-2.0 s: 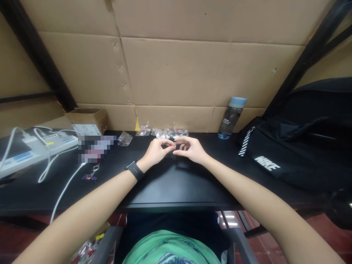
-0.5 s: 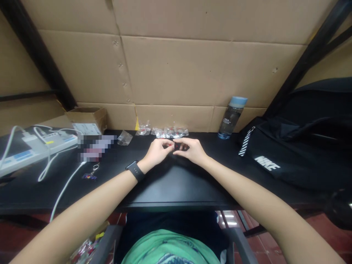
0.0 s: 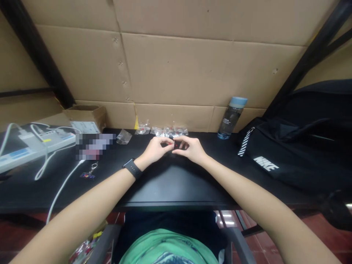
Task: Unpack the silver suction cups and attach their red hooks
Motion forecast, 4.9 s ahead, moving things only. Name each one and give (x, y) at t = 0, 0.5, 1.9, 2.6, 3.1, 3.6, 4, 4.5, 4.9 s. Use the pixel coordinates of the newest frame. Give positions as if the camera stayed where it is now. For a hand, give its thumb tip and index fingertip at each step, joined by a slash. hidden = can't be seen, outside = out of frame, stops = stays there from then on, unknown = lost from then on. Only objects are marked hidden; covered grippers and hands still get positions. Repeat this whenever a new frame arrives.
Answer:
silver suction cup: (174, 145) (174, 144) (172, 142) (180, 150) (177, 151) stops
red hook: hidden hidden hidden (160, 139) (160, 139) (160, 141) (160, 141) (161, 145) (163, 146)
left hand: (174, 146)/(175, 146) (175, 148)/(172, 137) (174, 150)/(173, 140) (173, 157)/(181, 151) (176, 161)/(183, 153) (163, 148)/(164, 138) (161, 146)/(162, 141) (160, 146)/(161, 147) (160, 146)/(164, 147)
right hand: (173, 153)/(174, 140) (174, 153)/(173, 141) (180, 143)/(180, 144) (181, 146)/(181, 146) (185, 142)/(181, 139) (194, 146)/(190, 136) (193, 146)/(189, 140) (194, 148)/(191, 140) (195, 146)/(188, 141)

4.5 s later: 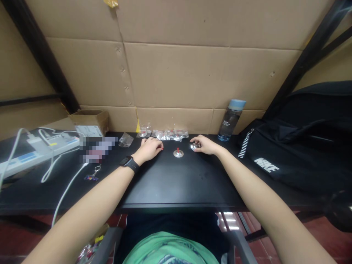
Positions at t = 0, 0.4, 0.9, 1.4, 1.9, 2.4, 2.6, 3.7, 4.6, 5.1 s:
silver suction cup: (194, 146) (195, 145) (188, 150) (181, 157) (180, 157) (179, 155) (179, 148) (176, 147) stops
red hook: (162, 147) (164, 149) (164, 146) (172, 149) (172, 151) (171, 148) stops
left hand: (161, 148)/(162, 150) (161, 148)/(165, 149) (163, 146)/(164, 147) (171, 151)/(169, 150) (171, 152)/(170, 151) (169, 148)/(172, 148) (170, 147)/(173, 146) (175, 147)/(176, 146) stops
right hand: (195, 151)/(191, 143) (195, 148)/(188, 143) (190, 151)/(187, 147) (183, 156)/(177, 156) (184, 165)/(176, 155) (181, 161)/(174, 151) (181, 156)/(176, 143) (177, 155)/(174, 141) stops

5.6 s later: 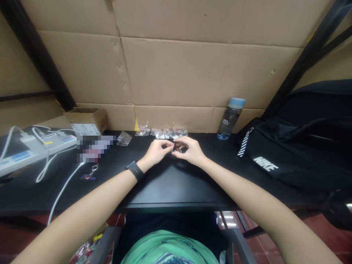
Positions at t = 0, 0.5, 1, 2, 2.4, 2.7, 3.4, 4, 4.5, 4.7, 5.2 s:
silver suction cup: (177, 152) (177, 152) (177, 152) (177, 152) (177, 152) (177, 152) (177, 152) (177, 152) (177, 152) (176, 151) (170, 155)
silver suction cup: (174, 146) (173, 147) (173, 147) (172, 143) (175, 145) (176, 145) (177, 144) (174, 145) (189, 152) stops
red hook: (173, 146) (173, 145) (173, 145) (175, 145) (171, 147) (171, 147) (173, 147) (178, 144) (189, 148) stops
left hand: (174, 147)/(175, 147) (173, 148)/(174, 150) (173, 148)/(174, 149) (173, 150)/(173, 137) (176, 153)/(176, 140) (176, 154)/(176, 140) (178, 153)/(177, 139) (177, 152)/(176, 142) (175, 156)/(181, 151) (175, 155)/(180, 150) (171, 152)/(175, 154)
right hand: (173, 154)/(173, 142) (174, 154)/(171, 144) (175, 154)/(172, 143) (179, 146)/(176, 143) (178, 146)/(177, 147) (178, 146)/(178, 146) (179, 146)/(179, 147) (184, 143)/(183, 144) (191, 147)/(191, 147) (191, 147)/(192, 147) (189, 149)/(185, 145)

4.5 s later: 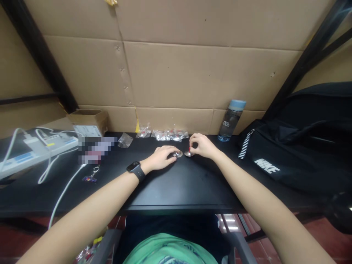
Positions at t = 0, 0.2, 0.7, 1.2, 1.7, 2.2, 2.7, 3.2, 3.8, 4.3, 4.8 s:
silver suction cup: (178, 154) (177, 154) (172, 158) (170, 157) (167, 158) (169, 147) (171, 142) (172, 143) (172, 146) (179, 141) (183, 139)
red hook: hidden (176, 152) (173, 154) (171, 154) (168, 154) (170, 149) (171, 142) (171, 143) (175, 142) (177, 141) (180, 141)
silver suction cup: (189, 154) (188, 152) (187, 153) (186, 154) (186, 153) (184, 151) (175, 142) (175, 143) (175, 146) (181, 141) (184, 139)
red hook: (190, 150) (190, 149) (188, 149) (186, 150) (187, 150) (185, 146) (178, 142) (178, 144) (178, 147) (185, 142) (187, 141)
small empty clear plastic bag: (125, 140) (125, 140) (125, 140) (125, 140) (125, 140) (125, 140) (125, 140) (125, 140) (125, 140) (127, 141) (138, 136)
left hand: (176, 158)/(181, 152) (176, 157)/(181, 152) (172, 154)/(175, 156) (170, 155)/(173, 156) (168, 153)/(165, 158) (170, 145)/(169, 148) (174, 141)/(175, 146) (174, 144)/(174, 147) (173, 146)/(173, 149) (133, 134)/(122, 128) (135, 138)/(135, 137)
right hand: (191, 149)/(192, 149) (192, 149)/(192, 149) (190, 151)/(186, 147) (187, 151)/(184, 152) (188, 152)/(186, 153) (185, 148)/(184, 149) (179, 142)/(177, 142) (178, 145)/(173, 140) (174, 154)/(171, 144) (181, 146)/(178, 138) (184, 144)/(180, 136)

